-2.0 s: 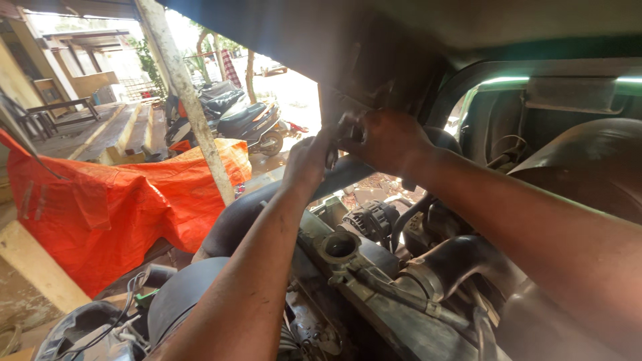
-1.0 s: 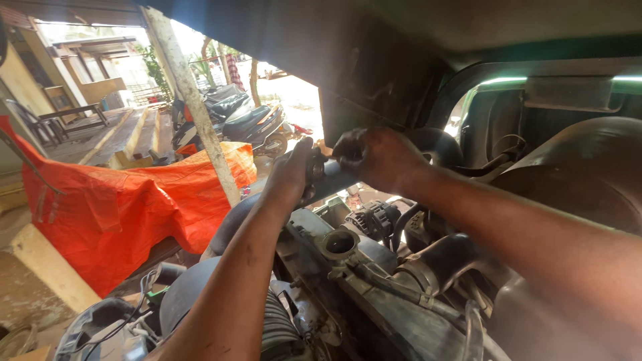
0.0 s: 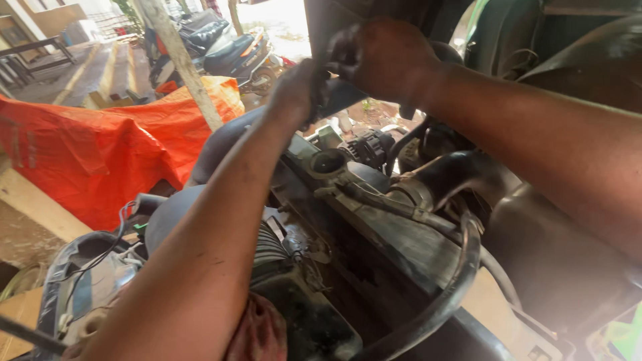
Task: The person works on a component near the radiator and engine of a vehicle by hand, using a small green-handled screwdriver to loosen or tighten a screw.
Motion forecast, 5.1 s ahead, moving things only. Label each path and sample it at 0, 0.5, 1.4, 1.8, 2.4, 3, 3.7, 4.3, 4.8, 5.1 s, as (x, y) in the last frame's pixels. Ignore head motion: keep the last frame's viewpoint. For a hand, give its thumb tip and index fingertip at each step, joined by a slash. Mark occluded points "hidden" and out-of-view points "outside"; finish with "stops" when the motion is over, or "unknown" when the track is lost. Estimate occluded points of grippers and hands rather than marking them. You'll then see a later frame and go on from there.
round metal radiator cap: (319, 88) (313, 86) (319, 85) (320, 85) (324, 91) (314, 79) (313, 82) (312, 85) (306, 83) (301, 87)
left hand: (319, 63)/(325, 77) (302, 46)/(327, 80) (306, 53)/(327, 76) (309, 52)/(328, 76) (318, 64)/(328, 86) (302, 42)/(321, 78) (302, 46)/(320, 72) (303, 44)/(322, 71) (296, 33)/(311, 74) (290, 42)/(305, 81)
right hand: (328, 68)/(334, 57) (359, 102)/(341, 67) (328, 64)/(330, 57) (332, 67)/(332, 58) (336, 70)/(336, 62) (331, 72)/(344, 63) (321, 72)/(321, 66) (319, 71)/(321, 62) (314, 74)/(316, 67) (310, 81)/(310, 76)

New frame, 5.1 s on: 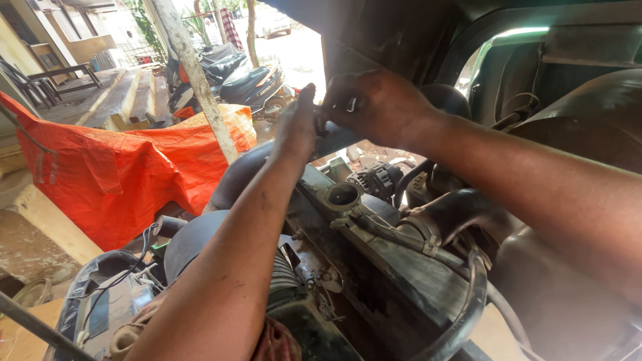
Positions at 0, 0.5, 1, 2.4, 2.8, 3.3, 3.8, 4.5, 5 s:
small green-handled screwdriver: (352, 104) (359, 104) hidden (347, 106) (363, 113) (357, 104) stops
round metal radiator cap: (318, 122) (332, 122) (328, 117) (320, 120) (317, 120) (324, 124) (325, 126) (330, 126) (331, 127)
left hand: (310, 83)/(322, 117) (322, 86)/(332, 125) (322, 73)/(333, 107) (318, 105)/(318, 94) (315, 92)/(316, 111) (319, 89)/(322, 115) (322, 93)/(327, 117) (324, 94)/(330, 113) (327, 93)/(334, 108)
right hand: (329, 120)/(329, 116) (335, 116)/(339, 107) (336, 112)/(367, 98) (350, 108)/(354, 102) (346, 123)/(350, 118) (349, 112)/(354, 109) (351, 110)/(356, 103) stops

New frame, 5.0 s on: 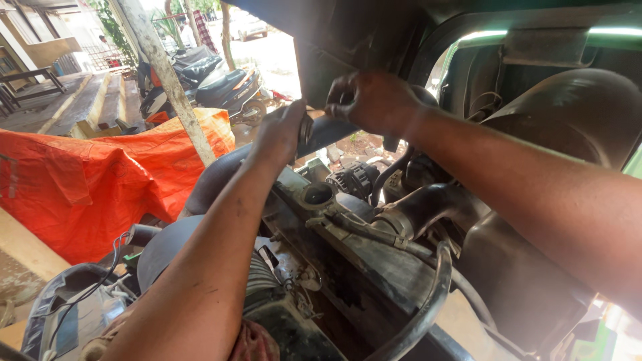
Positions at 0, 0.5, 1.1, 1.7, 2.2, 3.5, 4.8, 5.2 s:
small green-handled screwdriver: (329, 109) (331, 113) (329, 110) (334, 107) (322, 113) (318, 101) (325, 126) (326, 119)
round metal radiator cap: (305, 129) (305, 133) (302, 123) (307, 128) (297, 138) (295, 120) (302, 142) (301, 135)
left hand: (298, 97)/(307, 111) (301, 102)/(305, 120) (294, 97)/(307, 123) (302, 105)/(312, 121) (301, 114)/(309, 126) (299, 103)/(306, 116) (302, 119)/(306, 143) (303, 112)/(306, 131)
right hand: (326, 112)/(330, 105) (330, 116)/(333, 113) (329, 118)/(333, 110) (337, 114)/(332, 103) (319, 116)/(319, 104) (331, 119)/(329, 107) (320, 133)/(321, 124) (323, 121)/(321, 116)

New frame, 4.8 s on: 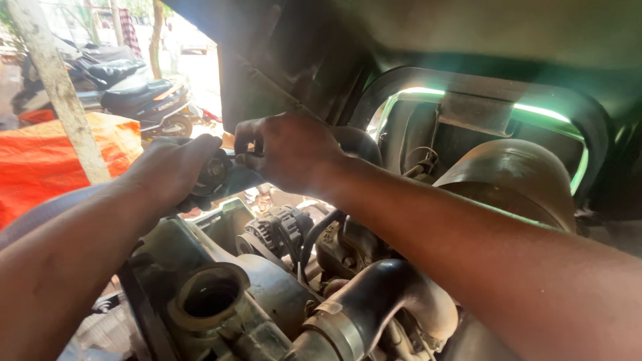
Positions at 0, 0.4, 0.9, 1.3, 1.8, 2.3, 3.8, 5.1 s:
small green-handled screwdriver: (246, 153) (249, 143) (242, 141) (241, 136) (243, 138) (245, 139) (246, 139) (253, 127)
round metal radiator cap: (212, 171) (210, 162) (208, 161) (207, 159) (221, 154) (219, 157) (219, 154) (214, 151)
left hand: (213, 139)/(218, 173) (214, 130)/(219, 156) (216, 128)/(222, 153) (214, 128)/(220, 153) (220, 121)/(227, 153) (219, 123)/(227, 152) (214, 128)/(220, 145) (210, 125)/(221, 140)
right hand: (237, 163)/(241, 149) (243, 146)/(242, 138) (240, 140)/(243, 131) (233, 145)/(244, 129) (238, 146)/(244, 137) (235, 143)/(245, 135) (239, 147)/(241, 132) (237, 138)/(252, 130)

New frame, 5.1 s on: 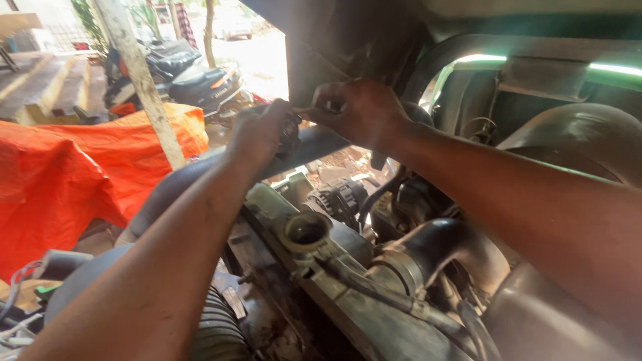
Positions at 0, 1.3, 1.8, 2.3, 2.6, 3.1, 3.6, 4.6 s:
small green-handled screwdriver: (321, 109) (335, 115) (326, 115) (317, 131) (319, 126) (325, 120) (324, 112) (323, 118)
round metal radiator cap: (287, 131) (294, 141) (291, 141) (284, 141) (287, 140) (289, 147) (290, 143) (296, 139)
left hand: (285, 109)/(292, 123) (296, 114)/(299, 125) (291, 114)/(299, 139) (287, 110)/(296, 130) (291, 115)/(299, 133) (293, 119)/(302, 136) (295, 123)/(305, 139) (294, 107)/(303, 139)
right hand: (308, 119)/(319, 112) (320, 120)/(324, 117) (326, 123)/(320, 119) (317, 132)/(314, 127) (318, 126)/(316, 122) (319, 120)/(315, 113) (320, 118)/(318, 112) (318, 125)/(316, 113)

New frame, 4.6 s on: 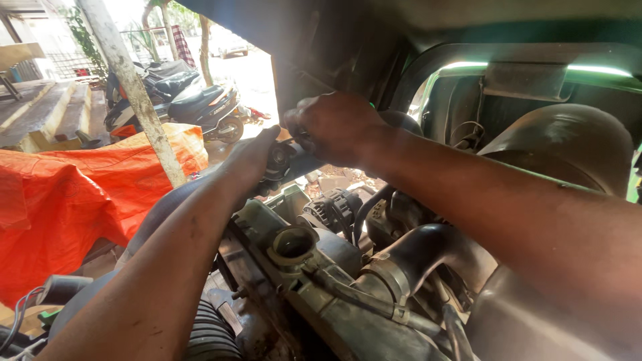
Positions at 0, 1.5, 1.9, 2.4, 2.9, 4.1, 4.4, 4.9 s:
small green-handled screwdriver: (303, 137) (299, 139) (309, 151) (304, 153) (311, 157) (308, 160) (307, 154) (303, 158)
round metal radiator cap: (279, 158) (280, 161) (283, 169) (286, 178) (288, 182) (290, 177) stops
left hand: (275, 128)/(286, 158) (276, 131)/(288, 160) (280, 142)/(286, 162) (283, 157)/(287, 168) (285, 154)/(291, 168) (280, 158)/(286, 164) (275, 150)/(284, 175) (275, 153)/(282, 172)
right hand: (298, 144)/(296, 133) (295, 142)/(292, 133) (304, 155)/(304, 146) (304, 159)/(307, 155) (309, 166)/(311, 160) (300, 164)/(310, 168) (294, 160)/(303, 151) (293, 165)/(304, 165)

